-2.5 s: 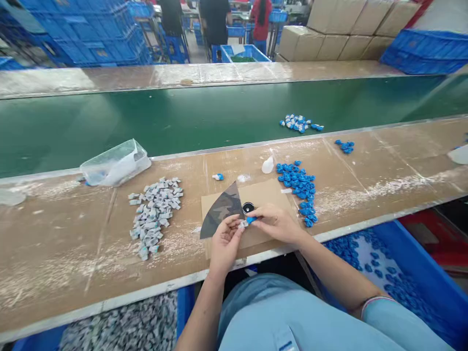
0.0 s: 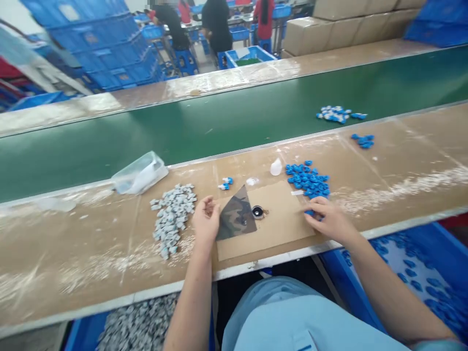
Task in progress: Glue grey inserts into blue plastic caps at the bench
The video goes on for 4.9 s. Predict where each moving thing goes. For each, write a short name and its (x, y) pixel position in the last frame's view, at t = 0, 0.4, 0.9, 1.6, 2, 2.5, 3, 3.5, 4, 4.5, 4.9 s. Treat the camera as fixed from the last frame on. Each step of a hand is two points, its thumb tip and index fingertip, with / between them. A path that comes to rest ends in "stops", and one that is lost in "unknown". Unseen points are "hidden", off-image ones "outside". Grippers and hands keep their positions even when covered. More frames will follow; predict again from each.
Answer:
blue plastic cap: (309, 212) (289, 214) (266, 210) (261, 210) (254, 229) (256, 232) (222, 200) (220, 186) stops
grey insert: hidden (180, 226) (217, 225) (241, 228) (249, 231) (252, 236) (216, 203) (215, 189) stops
blue plastic cap: hidden hidden hidden hidden hidden hidden hidden hidden (301, 198) (274, 208) (263, 209)
grey insert: hidden hidden hidden hidden hidden hidden hidden hidden (174, 241) (181, 236) (184, 231)
left hand: (216, 205)/(211, 199) (185, 226)/(183, 223) (216, 229)/(216, 224) (242, 231)/(243, 226) (251, 235)/(246, 223) (255, 235)/(249, 226) (218, 205)/(210, 202) (218, 190)/(211, 187) (182, 232)/(180, 228) (187, 234)/(185, 234) (186, 233)/(189, 227)
right hand: (304, 213)/(299, 213) (284, 216)/(282, 214) (267, 211)/(261, 206) (264, 210)/(259, 208) (257, 231)/(251, 228) (257, 235)/(253, 232) (304, 223)/(316, 197) (305, 199)/(307, 197) (298, 197)/(298, 196) (272, 210)/(270, 206) (265, 211)/(258, 207)

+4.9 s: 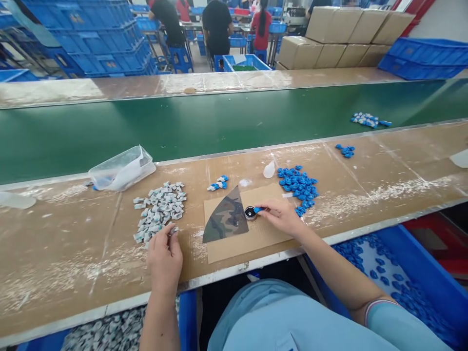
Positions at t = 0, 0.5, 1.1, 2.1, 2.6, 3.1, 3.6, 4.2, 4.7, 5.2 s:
blue plastic cap: (257, 210) (257, 210) (246, 232) (220, 189) stops
grey insert: (174, 230) (218, 232) (241, 234) (216, 192) stops
blue plastic cap: hidden hidden hidden (299, 214) (297, 213) (272, 211) (258, 209) (256, 211) (249, 233) (253, 227)
grey insert: hidden hidden hidden hidden (164, 250) (196, 240) (233, 230) (237, 232) (244, 235) (248, 232)
left hand: (176, 233)/(179, 226) (220, 233)/(219, 228) (243, 236)/(239, 227) (221, 194)/(215, 189) (169, 249)/(169, 243) (192, 240)/(194, 236) (237, 233)/(234, 228) (241, 234)/(238, 226) (247, 238)/(243, 229) (250, 231)/(243, 226)
right hand: (259, 212)/(253, 208) (259, 211)/(252, 209) (247, 233)/(241, 232) (303, 215)/(293, 214) (296, 214)/(290, 213) (271, 213)/(265, 208) (259, 211)/(252, 208) (259, 212)/(251, 209) (250, 235)/(245, 233) (258, 234)/(250, 227)

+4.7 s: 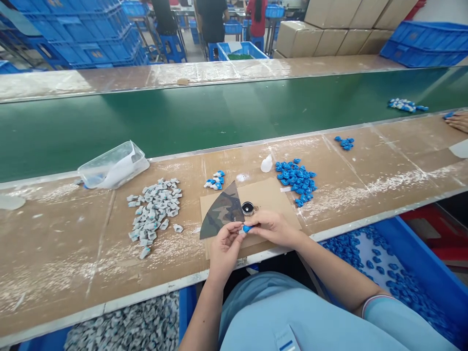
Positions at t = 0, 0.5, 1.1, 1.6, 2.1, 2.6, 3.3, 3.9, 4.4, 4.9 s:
blue plastic cap: (246, 229) (250, 223) (220, 195) stops
grey insert: (241, 231) (245, 228) (218, 199) stops
blue plastic cap: hidden hidden (294, 206) (279, 209) (259, 205) (252, 206) (252, 217) (246, 229) (246, 233) (250, 240)
grey insert: (178, 228) (178, 228) (178, 228) (180, 229) (218, 226) (225, 227) (239, 226) (241, 233) (241, 236) (245, 244)
left hand: (244, 234)/(240, 225) (246, 227)/(240, 222) (205, 207)/(202, 199) (181, 229)/(185, 228) (217, 225)/(217, 221) (231, 230)/(227, 220) (241, 230)/(238, 222) (244, 234)/(238, 226) (243, 237)/(238, 230) (248, 244)/(247, 234)
right hand: (247, 231)/(242, 229) (255, 230)/(247, 223) (297, 209)/(287, 206) (275, 208)/(275, 210) (259, 207)/(252, 205) (255, 207)/(244, 207) (253, 219)/(245, 214) (248, 234)/(243, 230) (247, 236)/(242, 232) (253, 245)/(246, 242)

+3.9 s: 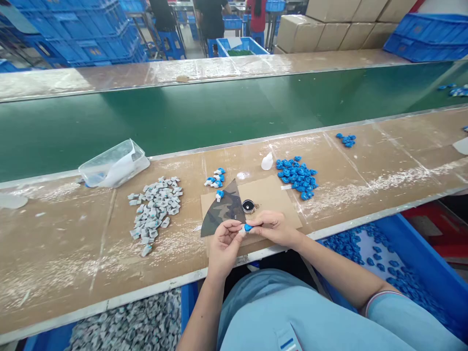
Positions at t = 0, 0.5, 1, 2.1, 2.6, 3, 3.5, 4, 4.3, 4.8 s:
blue plastic cap: (247, 227) (246, 231) (251, 238) (256, 248) (257, 248) (260, 248) (264, 253) (249, 235) (218, 201) (220, 194)
grey insert: (242, 231) (241, 234) (245, 242) (252, 252) (252, 252) (254, 251) (257, 254) (244, 237) (213, 203) (218, 198)
left hand: (245, 232)/(239, 224) (244, 235)/(239, 227) (249, 242)/(247, 232) (254, 253)/(260, 258) (252, 256)/(257, 259) (256, 253)/(260, 256) (252, 262)/(257, 248) (242, 242)/(242, 234) (215, 204)/(212, 205) (202, 200)/(201, 194)
right hand: (249, 232)/(243, 228) (248, 234)/(243, 230) (254, 242)/(247, 240) (259, 255)/(251, 247) (259, 255)/(254, 249) (262, 255)/(257, 249) (269, 262)/(261, 257) (272, 235)/(267, 227) (308, 197)/(301, 194) (302, 200)/(297, 198)

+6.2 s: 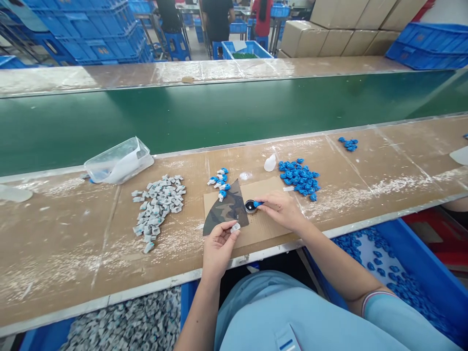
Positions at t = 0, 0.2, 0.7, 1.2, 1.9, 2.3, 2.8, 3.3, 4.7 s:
blue plastic cap: (257, 204) (259, 205) (247, 227) (241, 218) (222, 185) hidden hidden hidden hidden
grey insert: (235, 227) (240, 225) (243, 230) (236, 222) (219, 190) hidden hidden hidden hidden
blue plastic cap: hidden hidden hidden hidden (314, 202) (286, 206) (258, 203) (258, 204) (218, 196)
grey insert: hidden hidden hidden hidden hidden (176, 208) (203, 219) (234, 223) (215, 199)
left hand: (241, 231)/(236, 223) (243, 229)/(240, 221) (247, 232)/(242, 223) (241, 221)/(233, 215) (186, 222)/(184, 215) (177, 215)/(182, 207) (202, 221)/(201, 216) (238, 227)/(234, 220) (218, 198)/(210, 195)
right hand: (258, 205)/(252, 203) (260, 208)/(254, 205) (249, 230)/(244, 226) (268, 215)/(263, 209) (309, 201)/(312, 201) (280, 207)/(280, 204) (259, 205)/(254, 203) (260, 205)/(254, 204) (304, 192)/(299, 190)

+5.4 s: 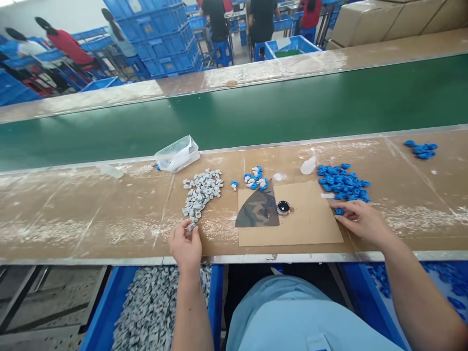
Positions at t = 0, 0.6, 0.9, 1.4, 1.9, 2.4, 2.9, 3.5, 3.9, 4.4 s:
blue plastic cap: (339, 211) (330, 202) (295, 207) (288, 206) (291, 209) (277, 226) (279, 228) (252, 188) stops
grey insert: (192, 225) (234, 219) (264, 221) (264, 220) (271, 223) (273, 227) (274, 231) (248, 191) stops
left hand: (195, 226)/(192, 221) (233, 220)/(233, 216) (265, 220)/(264, 217) (269, 222)/(266, 213) (274, 226)/(273, 218) (278, 230)/(274, 219) (280, 231)/(274, 221) (253, 197)/(245, 190) (207, 216)/(203, 212) (197, 218)/(197, 212)
right hand: (334, 213)/(330, 209) (325, 202)/(322, 203) (298, 209)/(291, 205) (291, 207)/(284, 204) (293, 211)/(286, 208) (281, 227)/(274, 225) (281, 232)/(275, 226) (352, 200)/(347, 195) (344, 197)/(347, 200) (341, 201)/(344, 200)

